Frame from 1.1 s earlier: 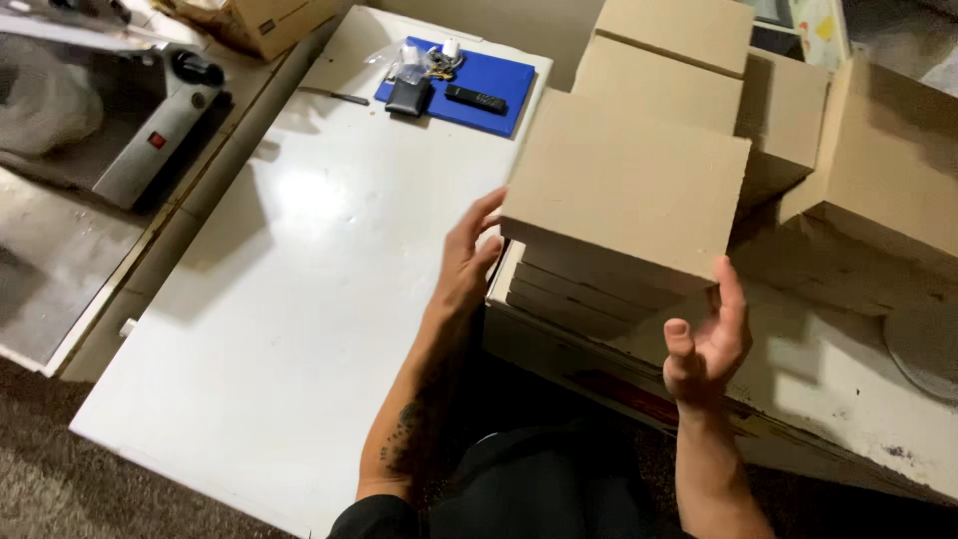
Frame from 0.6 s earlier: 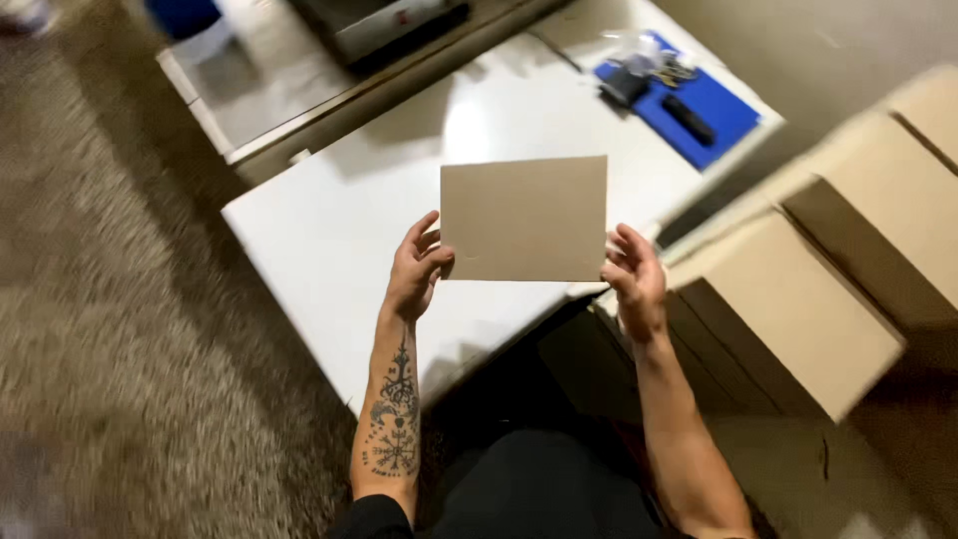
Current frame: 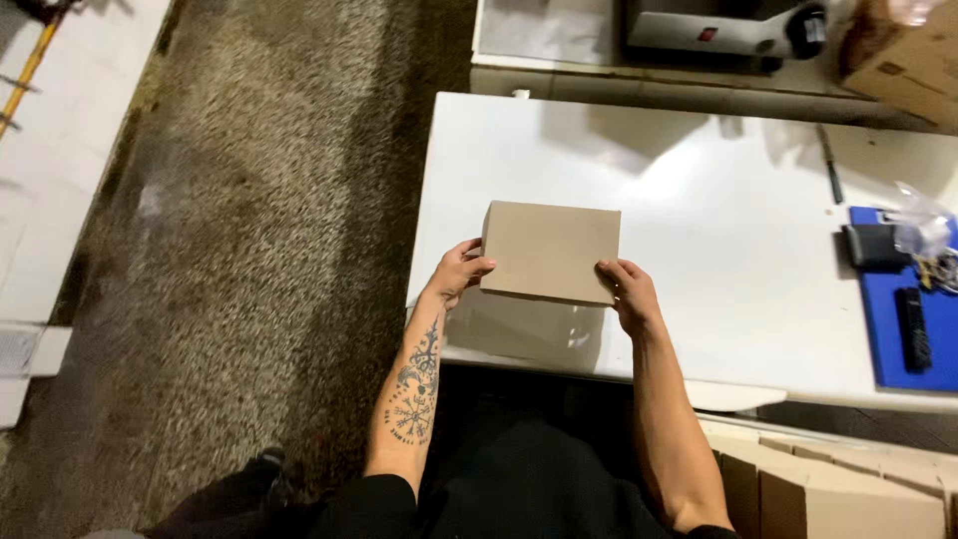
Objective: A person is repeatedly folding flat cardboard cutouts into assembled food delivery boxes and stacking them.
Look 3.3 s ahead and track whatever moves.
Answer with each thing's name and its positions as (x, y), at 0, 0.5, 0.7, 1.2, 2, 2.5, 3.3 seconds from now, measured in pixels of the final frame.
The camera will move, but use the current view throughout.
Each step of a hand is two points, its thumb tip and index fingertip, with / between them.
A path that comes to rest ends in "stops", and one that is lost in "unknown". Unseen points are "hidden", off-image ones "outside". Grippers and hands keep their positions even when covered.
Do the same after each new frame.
brown cardboard food box: (551, 252) (534, 262) (535, 249) (527, 250) (581, 197) (573, 208) (570, 210)
left hand: (500, 264)/(485, 239) (496, 256)/(474, 244) (505, 233)/(486, 229) (488, 183)/(477, 201) (568, 235)/(562, 221) (569, 292)/(574, 272) (580, 285)/(581, 280)
right hand: (600, 264)/(603, 263) (579, 261)/(586, 266) (604, 242)/(588, 267) (568, 282)/(614, 250) (639, 231)/(671, 232) (614, 291)/(641, 276) (598, 295)/(641, 279)

